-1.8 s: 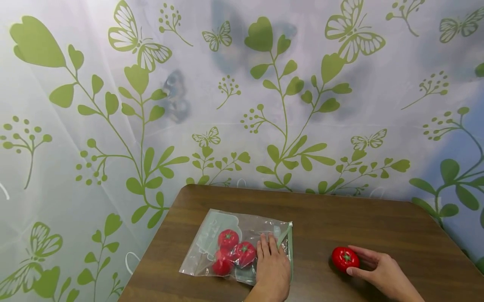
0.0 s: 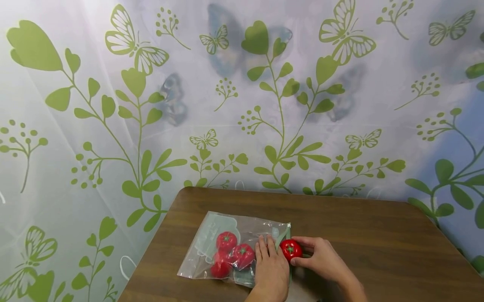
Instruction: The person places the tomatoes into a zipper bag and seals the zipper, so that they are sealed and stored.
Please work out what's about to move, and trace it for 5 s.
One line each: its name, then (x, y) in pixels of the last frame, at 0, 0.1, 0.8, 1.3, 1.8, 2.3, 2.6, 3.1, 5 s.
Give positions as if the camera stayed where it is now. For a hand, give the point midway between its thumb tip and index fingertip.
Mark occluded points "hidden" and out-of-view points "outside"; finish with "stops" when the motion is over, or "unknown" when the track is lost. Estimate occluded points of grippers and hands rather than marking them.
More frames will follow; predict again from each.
clear zipper bag: (235, 248) (235, 249) (235, 249) (235, 249) (235, 249) (235, 249) (235, 248) (236, 248) (248, 250)
red tomato: (290, 250) (290, 249) (286, 247) (285, 247) (285, 247) hidden hidden hidden (268, 248)
left hand: (285, 257) (285, 256) (286, 258) (285, 260) (285, 261) (285, 255) (284, 254) (286, 256) (279, 221)
right hand: (294, 251) (293, 250) (288, 250) (287, 250) (289, 251) (280, 252) (279, 252) (286, 250) unknown

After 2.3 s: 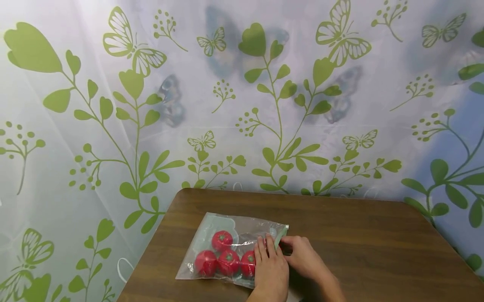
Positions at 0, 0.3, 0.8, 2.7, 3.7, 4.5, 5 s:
clear zipper bag: (234, 250) (233, 249) (234, 250) (246, 252) (259, 258) (278, 252) (280, 253)
red tomato: hidden hidden hidden (266, 248) (273, 243) (286, 232) (286, 235)
left hand: (283, 256) (283, 255) (285, 257) (277, 222) (260, 220) (267, 209) (265, 202)

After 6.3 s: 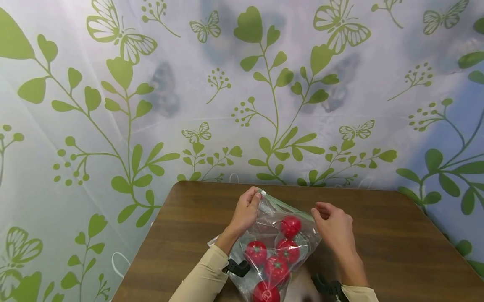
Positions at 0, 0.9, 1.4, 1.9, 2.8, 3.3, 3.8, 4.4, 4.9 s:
red tomato: (290, 226) (294, 234) (294, 234) (294, 235) (298, 233) (300, 235) stops
right hand: (319, 207) (266, 191) (267, 193) (275, 201) (291, 212) (298, 215) (305, 218) (320, 230) (328, 238)

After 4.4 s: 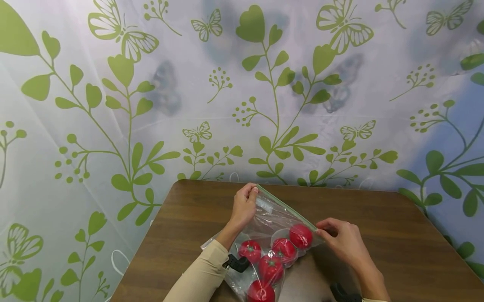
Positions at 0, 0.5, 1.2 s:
right hand: (320, 231) (328, 238) (331, 240)

